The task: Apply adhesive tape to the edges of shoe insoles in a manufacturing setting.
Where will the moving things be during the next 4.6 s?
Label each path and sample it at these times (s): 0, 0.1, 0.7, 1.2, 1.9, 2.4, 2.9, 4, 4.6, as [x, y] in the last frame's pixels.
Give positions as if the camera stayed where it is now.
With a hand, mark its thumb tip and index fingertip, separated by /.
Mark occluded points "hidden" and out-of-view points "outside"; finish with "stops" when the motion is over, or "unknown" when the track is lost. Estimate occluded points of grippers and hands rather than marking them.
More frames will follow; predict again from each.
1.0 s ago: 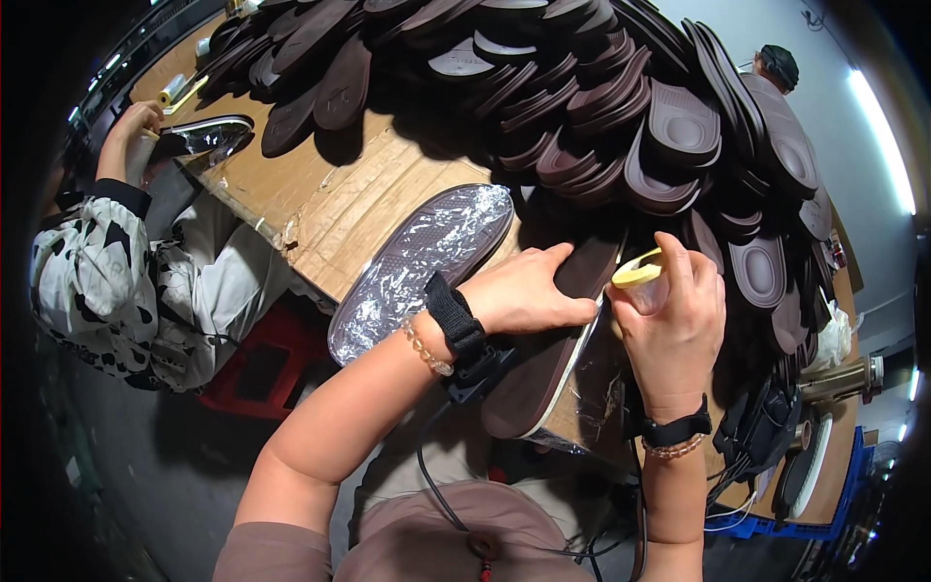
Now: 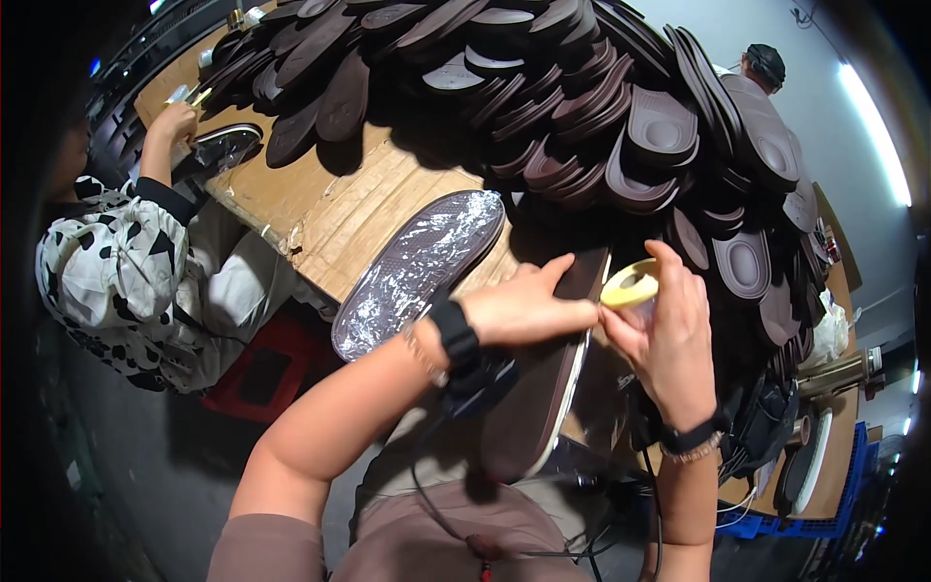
brown insole with white edge: [548, 367] [536, 399] [530, 402] [530, 402] [531, 401] [534, 398] [528, 401] [531, 409] [534, 412]
yellow tape roll: [631, 284] [622, 328] [634, 344] [629, 289] [620, 291] [613, 281] [613, 279] [627, 289] [618, 285]
left hand: [580, 314]/[545, 258] [568, 367]/[542, 290] [558, 383]/[574, 287] unknown
right hand: [605, 312]/[647, 241] [606, 362]/[646, 276] [609, 393]/[645, 298] [610, 324]/[645, 253] [607, 323]/[639, 254] [596, 313]/[628, 245] [596, 303]/[627, 245] [603, 323]/[645, 256] [598, 308]/[637, 251]

